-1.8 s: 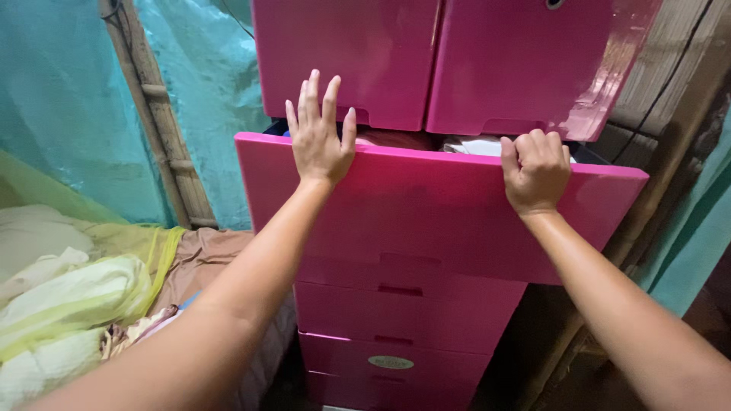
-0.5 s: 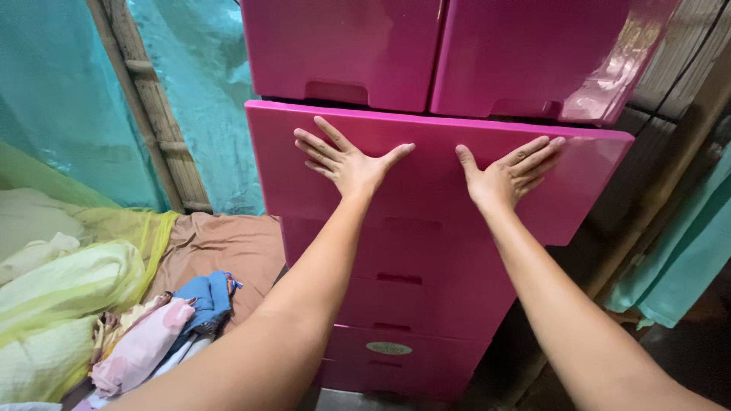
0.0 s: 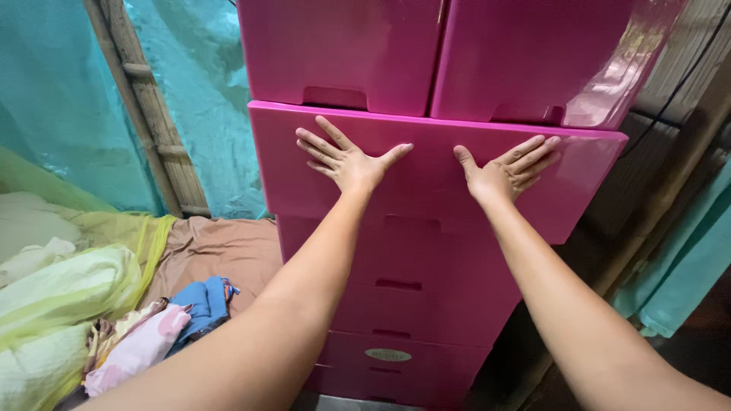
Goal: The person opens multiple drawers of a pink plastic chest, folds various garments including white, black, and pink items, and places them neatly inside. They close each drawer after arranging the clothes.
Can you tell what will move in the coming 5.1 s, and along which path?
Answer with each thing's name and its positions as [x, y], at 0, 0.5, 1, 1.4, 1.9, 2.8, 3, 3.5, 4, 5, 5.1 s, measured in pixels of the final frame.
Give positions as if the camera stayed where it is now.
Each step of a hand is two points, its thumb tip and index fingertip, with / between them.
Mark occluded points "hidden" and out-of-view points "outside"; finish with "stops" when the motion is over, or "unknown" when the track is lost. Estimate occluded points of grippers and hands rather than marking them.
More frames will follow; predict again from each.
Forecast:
pink plastic drawer: [420, 174] [416, 157] [424, 162] stops
pink plastic drawer: [404, 260] [404, 260] [404, 260] [406, 256] [408, 259] [412, 317] [412, 321] [409, 326] [404, 331] stops
small black garment: hidden hidden hidden hidden hidden [431, 255] [431, 255] [431, 255] [431, 255] [437, 227] [440, 224]
left hand: [406, 147]/[313, 122] [407, 136]/[317, 111] [362, 192]/[343, 209] [361, 248]/[384, 277] [366, 247]/[382, 276] [357, 313]/[376, 335] [356, 320]/[379, 342] [355, 326]/[378, 346] [364, 330]/[384, 364] [410, 221]/[425, 220] [413, 223]/[431, 221]
right hand: [458, 148]/[543, 140] [453, 139]/[535, 128] [458, 215]/[460, 228] [446, 265]/[415, 292] [440, 267]/[418, 291] [446, 336]/[421, 357] [448, 341]/[417, 360] [447, 350]/[416, 365] [436, 347]/[429, 359] [497, 238]/[483, 248] [503, 219]/[465, 238]

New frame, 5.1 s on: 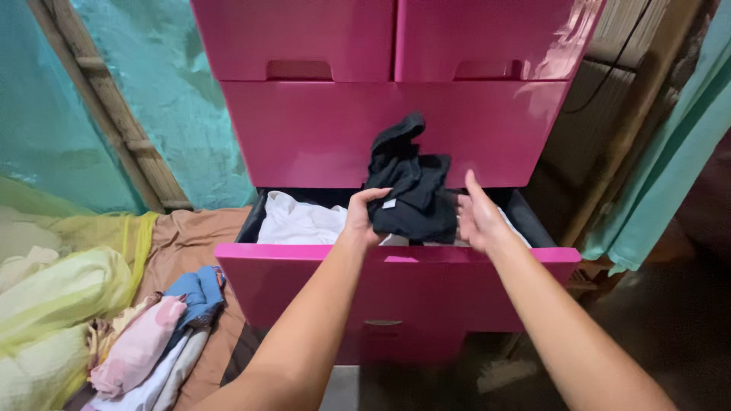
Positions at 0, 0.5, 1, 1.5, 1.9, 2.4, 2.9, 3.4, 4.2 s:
small black garment: [409, 188] [434, 186] [433, 192] [386, 154] [402, 208] [433, 208] [480, 221] [473, 227] [476, 227]
left hand: [384, 189]/[402, 186] [396, 207]/[386, 213] [444, 230]/[443, 241] [427, 208]/[445, 217] [331, 184]/[352, 173] [418, 170]/[409, 163] [363, 236]/[342, 209] [360, 219]/[356, 218] [391, 210]/[376, 199]
right hand: [469, 176]/[436, 198] [465, 150]/[448, 161] [448, 116]/[452, 140] [425, 80]/[419, 93] [454, 166]/[449, 176] [433, 166]/[420, 179] [486, 216]/[489, 206] [468, 232]/[463, 226] [465, 227]/[474, 222]

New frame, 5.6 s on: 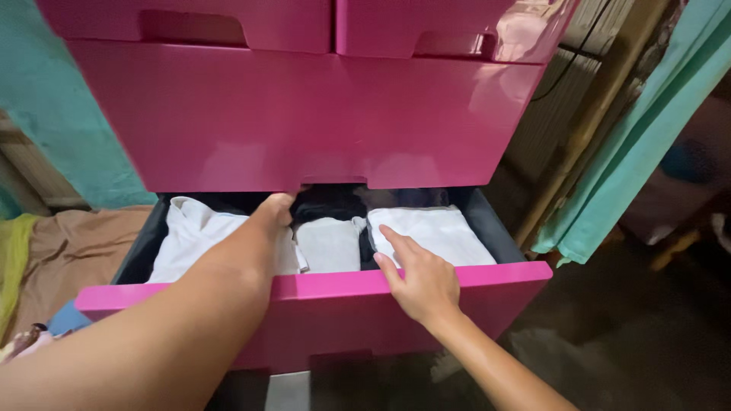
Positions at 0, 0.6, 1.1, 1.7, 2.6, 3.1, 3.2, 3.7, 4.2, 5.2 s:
folded light grey garment: [329, 245] [329, 245] [329, 245] [329, 235] [334, 238] [326, 231] [336, 226] [325, 238] [325, 225] [315, 215]
left hand: [307, 182]/[313, 188] [314, 212]/[292, 183] [333, 201]/[318, 213] [369, 266]/[332, 232] [338, 241]/[326, 235] [322, 229]/[309, 233] [321, 212]/[305, 231] [321, 211]/[329, 219] [315, 205]/[313, 212] [308, 218]/[301, 215]
right hand: [378, 256]/[383, 227] [384, 259]/[384, 234] [384, 259]/[382, 241] [381, 258]/[382, 247] [344, 236]/[350, 249] [330, 229]/[332, 230] [346, 212]/[341, 212] [352, 225]/[357, 228] [359, 248]/[371, 249] [357, 250]/[369, 254]

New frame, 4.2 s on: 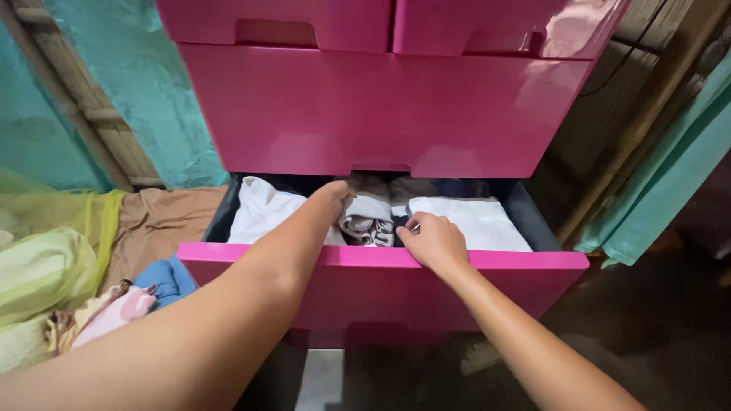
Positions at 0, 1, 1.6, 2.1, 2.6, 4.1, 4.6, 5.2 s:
white and black folded clothes bundle: [271, 213] [271, 213] [271, 213] [283, 218] [292, 217] [291, 216] [310, 188] [354, 178]
left hand: [356, 192]/[354, 199] [350, 204]/[343, 201] [333, 225]/[318, 199] [321, 227]/[308, 208] [266, 219]/[249, 213] [272, 224]/[244, 220] [310, 156]/[311, 168] [285, 178]/[335, 172]
right hand: [400, 230]/[410, 233] [398, 232]/[408, 237] [399, 232]/[409, 237] [400, 231]/[410, 236] [402, 229]/[412, 235] [394, 227]/[406, 222] [312, 217]/[333, 172] [375, 135]/[375, 117]

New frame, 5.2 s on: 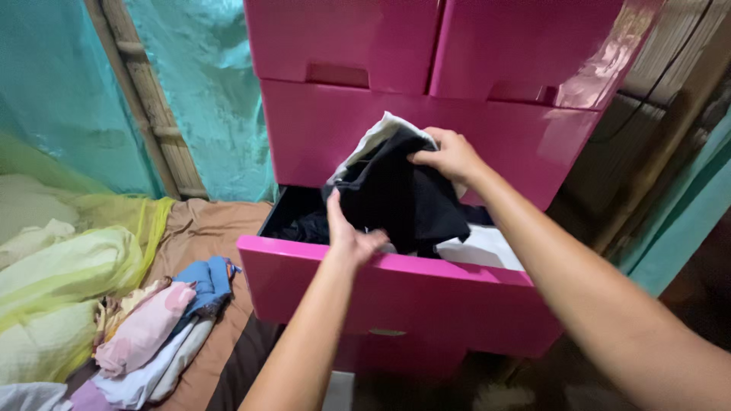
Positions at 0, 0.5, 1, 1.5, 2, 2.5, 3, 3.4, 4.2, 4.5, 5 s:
white and black folded clothes bundle: [394, 188] [401, 194] [411, 219] [410, 224] [374, 247] stops
black garment with straps: [304, 228] [304, 228] [304, 228] [304, 228] [304, 228] [321, 230] [346, 193] [403, 234] [430, 225] [430, 228] [429, 230]
left hand: [332, 187]/[370, 188] [364, 173]/[414, 167] [385, 209]/[395, 215] [380, 228]/[378, 233] [389, 240]/[369, 210] [333, 244]/[316, 225] [330, 174]/[330, 177] [394, 209]/[401, 219] [365, 221]/[372, 214] [323, 248]/[316, 247] [333, 247]/[320, 238]
right hand: [409, 158]/[410, 144] [411, 195]/[404, 171] [412, 241]/[409, 226] [418, 254]/[416, 255] [425, 239]/[424, 255] [421, 244]/[427, 261] [423, 236]/[424, 250] [436, 199]/[413, 212] [458, 220]/[450, 212] [443, 236]/[451, 220] [422, 252]/[432, 254]

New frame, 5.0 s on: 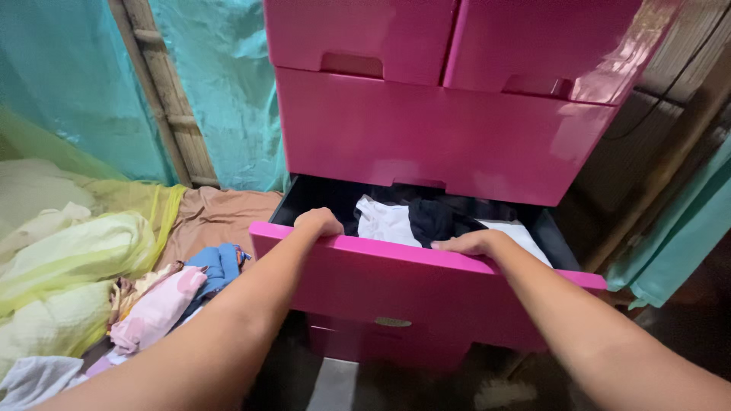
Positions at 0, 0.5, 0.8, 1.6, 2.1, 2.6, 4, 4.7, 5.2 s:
black garment with straps: [440, 223] [442, 221] [455, 216] [421, 204] [423, 224] [424, 207] [421, 195] [424, 194] [427, 211]
left hand: [344, 237]/[331, 228] [414, 221]/[409, 210] [429, 237]/[436, 209] [375, 163]/[379, 153] [372, 167]/[376, 188] [419, 157]/[411, 164] [449, 158]/[442, 146] [327, 146]/[331, 147] [368, 180]/[375, 208]
right hand: [432, 243]/[443, 246] [455, 244]/[463, 236] [455, 182]/[458, 179] [479, 192]/[484, 187] [475, 194]/[468, 204] [436, 158]/[428, 162] [447, 159]/[449, 151] [520, 163]/[510, 148] [481, 212]/[475, 217]

